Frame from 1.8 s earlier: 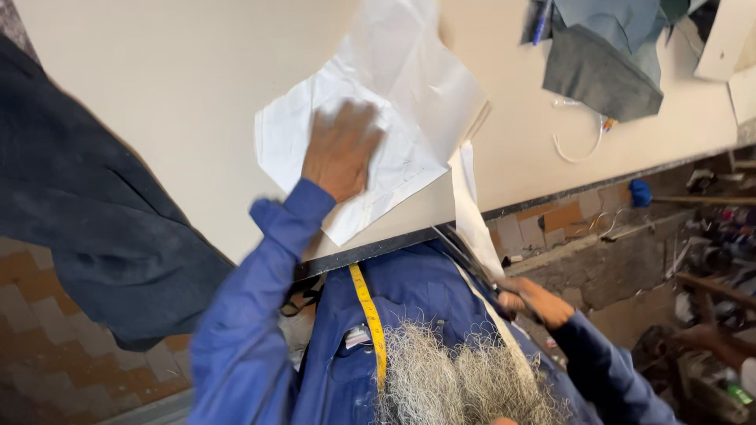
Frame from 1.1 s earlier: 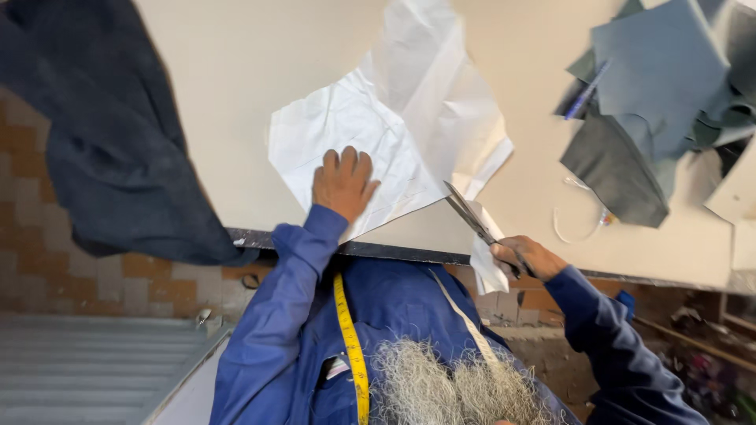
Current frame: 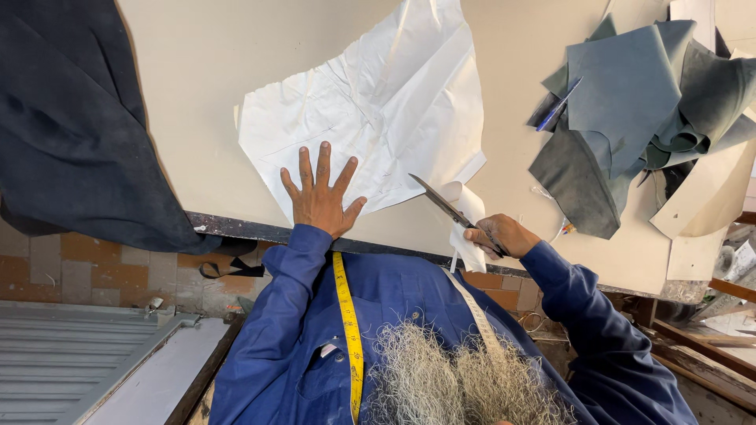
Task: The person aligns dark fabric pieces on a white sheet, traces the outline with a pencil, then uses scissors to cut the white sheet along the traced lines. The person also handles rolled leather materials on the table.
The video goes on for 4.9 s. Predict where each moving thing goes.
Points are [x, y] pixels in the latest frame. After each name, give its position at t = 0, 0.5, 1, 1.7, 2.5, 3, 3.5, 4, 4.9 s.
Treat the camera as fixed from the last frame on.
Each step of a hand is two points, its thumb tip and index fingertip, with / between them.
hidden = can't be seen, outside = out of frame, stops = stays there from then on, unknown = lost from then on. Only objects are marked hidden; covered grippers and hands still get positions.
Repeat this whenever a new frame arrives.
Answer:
large tailor's scissors: [462, 218] [450, 209] [444, 202] [424, 177] [411, 163] [415, 167] [404, 157] [386, 140] [401, 155]
right hand: [466, 233]/[486, 250] [456, 224]/[477, 240] [448, 219]/[467, 233] [424, 193]/[450, 209] [410, 179]/[432, 196] [415, 180]/[439, 200] [401, 175]/[427, 192] [383, 161]/[415, 178] [394, 176]/[429, 186]

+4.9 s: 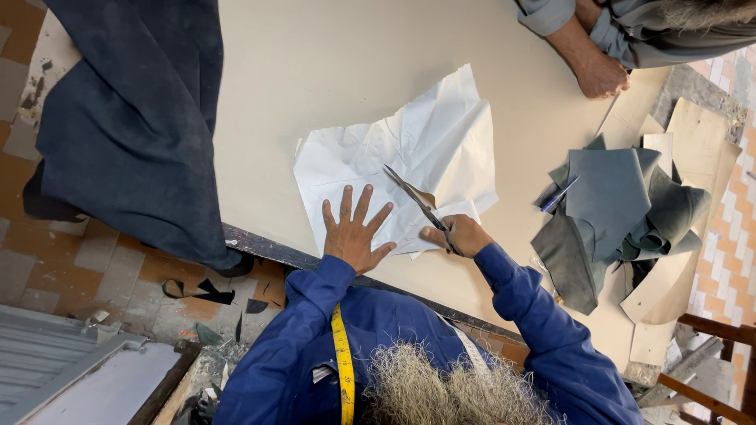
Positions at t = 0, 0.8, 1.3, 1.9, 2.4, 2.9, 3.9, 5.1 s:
large tailor's scissors: [428, 213] [398, 180] [457, 193] [435, 262] [418, 234] [415, 233] [410, 225] [395, 198]
white paper pattern sheet: [396, 171] [374, 170] [369, 193] [361, 191] stops
large crumpled white paper offcut: hidden hidden [497, 125] [528, 155] stops
left hand: [393, 245]/[389, 204] [395, 244]/[390, 204] [373, 253]/[394, 219] [377, 218]/[360, 173] [378, 221]/[368, 170] [379, 221]/[368, 170] [380, 219]/[367, 167] [383, 219]/[363, 164]
right hand: [419, 230]/[446, 244] [394, 197]/[419, 214] [445, 187]/[452, 218] [438, 280]/[438, 299] [426, 249]/[432, 274] [413, 252]/[434, 274] [407, 242]/[426, 265] [391, 202]/[403, 236]

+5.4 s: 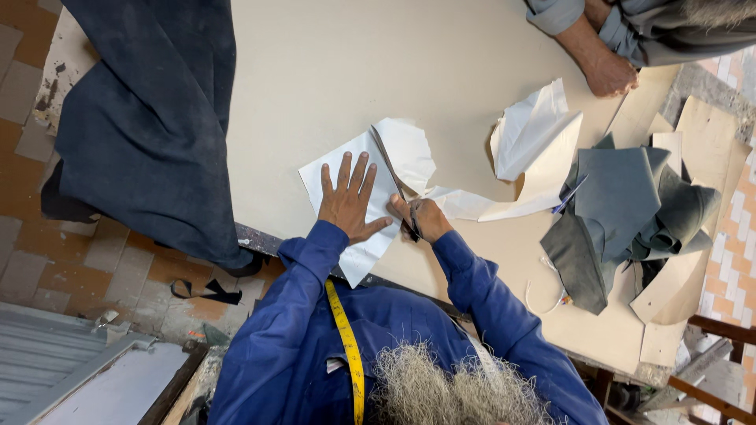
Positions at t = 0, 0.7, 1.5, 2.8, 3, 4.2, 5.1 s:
large tailor's scissors: [398, 187] [456, 207] [457, 227] [444, 272] [436, 265] [424, 257] [400, 240]
white paper pattern sheet: [360, 192] [353, 188] [366, 185] [365, 174] stops
left hand: [392, 220]/[372, 163] [335, 228]/[382, 204] [351, 186]/[339, 152] [380, 211]/[360, 161] stops
right hand: [392, 193]/[406, 228] [455, 211]/[448, 233] [451, 240]/[450, 258] [458, 287]/[461, 307] [442, 282]/[450, 299] [427, 273]/[439, 295] [399, 250]/[401, 281]

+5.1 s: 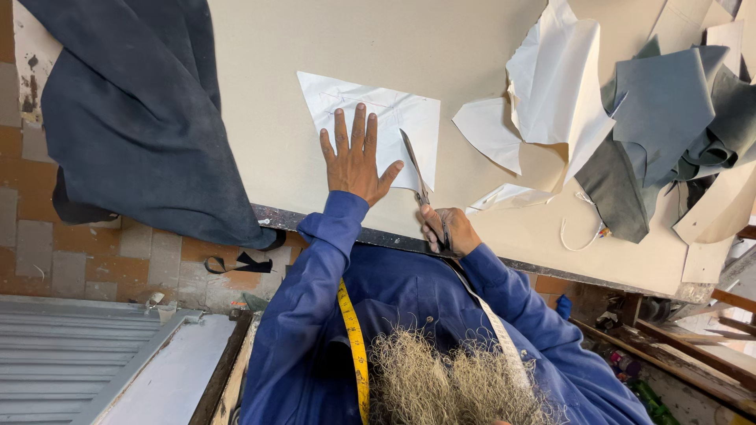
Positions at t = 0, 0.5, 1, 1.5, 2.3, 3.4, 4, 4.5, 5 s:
large tailor's scissors: [423, 192] [414, 184] [406, 174] [408, 178] [395, 166] [419, 206] [416, 176] [410, 176] [407, 175]
white paper pattern sheet: [376, 130] [372, 128] [370, 127] [366, 132] [345, 126] [339, 132] stops
left hand: [401, 162]/[371, 117] [400, 158]/[370, 118] [394, 154]/[371, 119] [370, 135]/[377, 103] [371, 140]/[372, 100] [366, 147]/[364, 104] stops
right hand: [423, 204]/[429, 234] [410, 192]/[411, 222] [402, 182]/[401, 213] [404, 187]/[405, 219] [385, 178]/[390, 212] [443, 224]/[429, 239] [420, 192]/[434, 221] [409, 193]/[429, 217] [404, 194]/[424, 218]

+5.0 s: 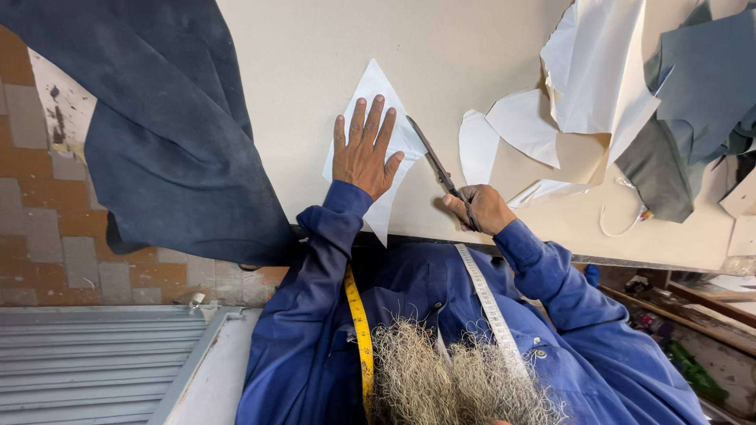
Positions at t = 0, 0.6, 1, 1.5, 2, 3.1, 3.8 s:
large tailor's scissors: [443, 176] [434, 156] [431, 149] [446, 136] [538, 247] [623, 229] [606, 213]
white paper pattern sheet: [374, 148] [377, 148] [378, 148] [381, 149] [413, 7] outside outside
large crumpled white paper offcut: [597, 71] [597, 71] [597, 71] [597, 71] [597, 71] [486, 149] [357, 260]
narrow curved white paper offcut: [477, 145] [477, 145] [477, 145] [477, 145] [477, 145] [415, 199] hidden
left hand: [402, 151]/[390, 109] [399, 151]/[381, 107] [399, 152]/[379, 109] [389, 151]/[377, 105] [420, 40]/outside [497, 208]/[484, 165] [431, 266]/[419, 274]
right hand: [442, 196]/[462, 218] [419, 180]/[445, 202] [411, 166]/[438, 192] [415, 156]/[437, 183] [490, 257]/[497, 271] [571, 224]/[577, 236] [565, 222]/[576, 226]

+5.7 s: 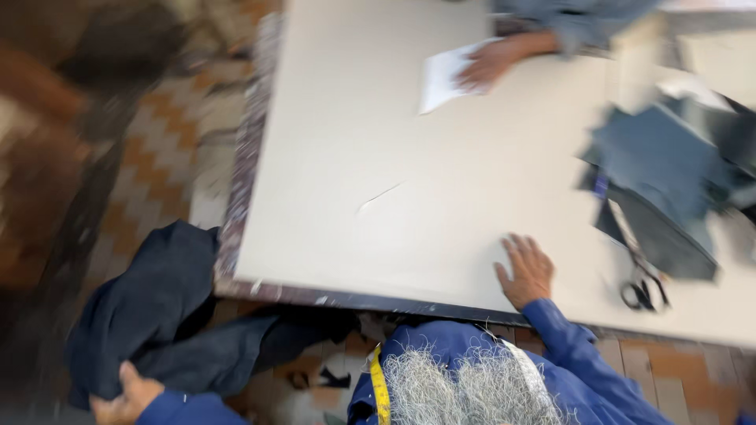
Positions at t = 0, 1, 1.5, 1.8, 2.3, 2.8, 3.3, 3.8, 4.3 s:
large dark navy fabric: [159, 319] outside hidden hidden hidden hidden hidden hidden hidden
left hand: [110, 380]/[84, 386] outside unknown
right hand: [494, 265]/[503, 237] [439, 299]/[430, 282] [443, 283]/[436, 270] [453, 282]/[446, 254] [358, 262]/[350, 224] [453, 257]/[441, 233] [503, 255]/[524, 232] [508, 262]/[526, 240] [512, 276]/[526, 258]

